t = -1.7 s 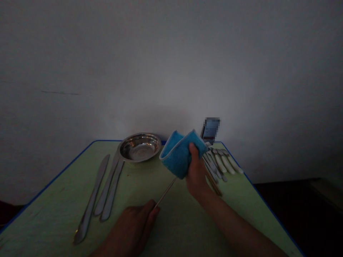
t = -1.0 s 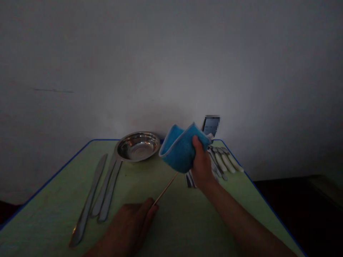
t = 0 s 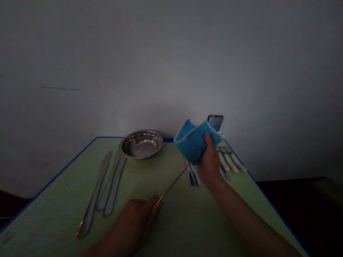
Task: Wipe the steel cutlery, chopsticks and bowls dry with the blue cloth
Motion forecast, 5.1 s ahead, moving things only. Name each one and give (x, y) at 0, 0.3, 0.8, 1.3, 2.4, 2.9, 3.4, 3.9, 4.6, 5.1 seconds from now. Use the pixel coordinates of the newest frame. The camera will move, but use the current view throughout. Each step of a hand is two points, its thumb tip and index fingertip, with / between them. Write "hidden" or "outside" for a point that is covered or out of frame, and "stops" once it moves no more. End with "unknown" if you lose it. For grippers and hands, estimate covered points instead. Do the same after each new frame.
blue cloth: (195, 141) (176, 151) (180, 150) hidden (185, 150) (177, 155) (164, 167) (198, 141) (177, 155) (171, 162)
steel table knife: (178, 177) (173, 178) (174, 177) (177, 175) (177, 176) (171, 178) (171, 169) (182, 179) (173, 180) (167, 183)
left hand: (161, 204)/(159, 216) (162, 200)/(162, 217) (159, 197)/(156, 219) (162, 200)/(167, 214) (163, 204)/(155, 224) (162, 197)/(158, 215) (163, 201)/(158, 216) (168, 211)/(159, 228) (164, 199)/(160, 214) (162, 195)/(154, 212)
right hand: (207, 134)/(200, 133) (187, 147)/(181, 147) (191, 146)/(184, 144) unknown

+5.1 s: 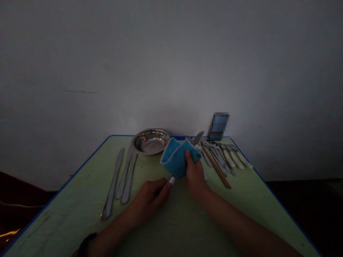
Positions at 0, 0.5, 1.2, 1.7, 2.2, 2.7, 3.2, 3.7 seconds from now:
blue cloth: (178, 157) (202, 138) (257, 115) (224, 123) (213, 129) (191, 144) (173, 168) (169, 170)
steel table knife: (176, 175) (191, 171) (191, 161) (193, 163) (195, 164) stops
steel table knife: (125, 171) (125, 171) (125, 171) (125, 171) (125, 171) (125, 171) (125, 171) (107, 170)
left hand: (172, 186)/(165, 200) (178, 189)/(178, 194) (189, 161)/(188, 170) unknown
right hand: (189, 150)/(186, 149) (211, 132)/(206, 130) (277, 113)/(263, 112) (239, 117)/(227, 121) (227, 120)/(217, 124) (201, 137)/(195, 136) (180, 158)/(176, 158) (175, 159)/(173, 164)

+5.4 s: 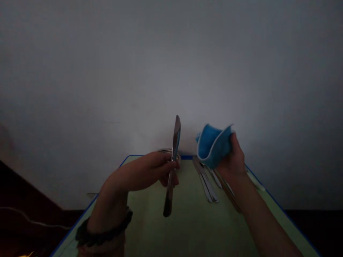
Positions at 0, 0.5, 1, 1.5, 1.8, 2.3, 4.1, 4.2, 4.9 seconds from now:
blue cloth: (214, 145) (216, 151) (217, 149) (218, 147) (201, 144) (220, 136) (203, 144) (205, 144) (211, 146)
steel table knife: (173, 166) (179, 162) (187, 180) (210, 172) (201, 168) (206, 160) (203, 157) (204, 158) (204, 163)
left hand: (180, 166)/(179, 175) (182, 164)/(178, 176) (193, 169)/(189, 177) (207, 177)/(201, 185) (201, 170)/(194, 175) (200, 170)/(196, 173) (195, 164)/(191, 168) (197, 165)/(192, 169) (195, 173)/(190, 181)
right hand: (232, 134)/(212, 132) (214, 139)/(206, 138) unknown

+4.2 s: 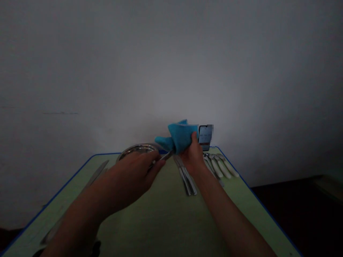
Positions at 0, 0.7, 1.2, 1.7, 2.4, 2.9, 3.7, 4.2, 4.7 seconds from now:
blue cloth: (180, 137) (186, 139) (185, 135) (194, 134) (192, 134) (174, 138) (175, 139) (201, 130) hidden
steel table knife: (168, 155) (171, 161) (171, 161) (174, 157) (177, 159) (173, 149) (168, 156) (173, 155) (171, 152)
left hand: (165, 162)/(162, 167) (164, 171)/(160, 181) (163, 179)/(156, 189) (162, 168)/(160, 175) (173, 169)/(168, 185) (171, 157)/(164, 172) (170, 159)/(167, 172) (150, 176)/(153, 181) (169, 160)/(170, 166)
right hand: (193, 131)/(183, 132) (190, 133)/(186, 135) (196, 132)/(189, 129) (203, 132)/(195, 131) (202, 132)/(194, 129) (184, 135)/(174, 139) (185, 135)/(178, 135) (206, 130)/(199, 126) unknown

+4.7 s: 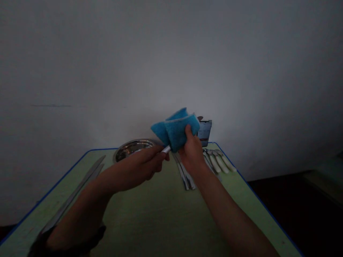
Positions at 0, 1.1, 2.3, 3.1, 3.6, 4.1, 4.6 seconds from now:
blue cloth: hidden (169, 136) (167, 132) (183, 129) (184, 130) (188, 128) (172, 134)
steel table knife: (168, 148) (164, 148) (161, 143) (169, 149) (170, 149) (173, 149) (162, 150)
left hand: (166, 155)/(167, 161) (163, 154)/(158, 167) (162, 148)/(154, 161) (160, 160)/(154, 176) (164, 157)/(156, 174) (163, 160)/(152, 178) (155, 164)/(155, 168)

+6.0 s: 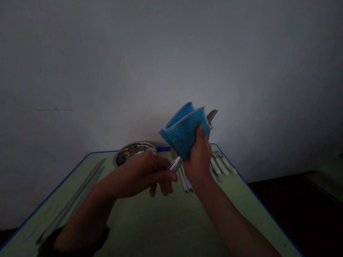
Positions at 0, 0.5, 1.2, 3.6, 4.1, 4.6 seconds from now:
blue cloth: (185, 131) (173, 134) (190, 129) (181, 133) (172, 138) (162, 144)
steel table knife: (182, 156) (181, 145) (177, 155) (166, 155) (161, 152) hidden
left hand: (178, 174)/(172, 188) (177, 162)/(169, 176) (172, 165)/(168, 174) (157, 167)/(151, 179) (156, 165)/(155, 173) unknown
right hand: (204, 126)/(191, 126) (192, 130)/(180, 132) (206, 126)/(197, 123) (195, 129)/(184, 129) unknown

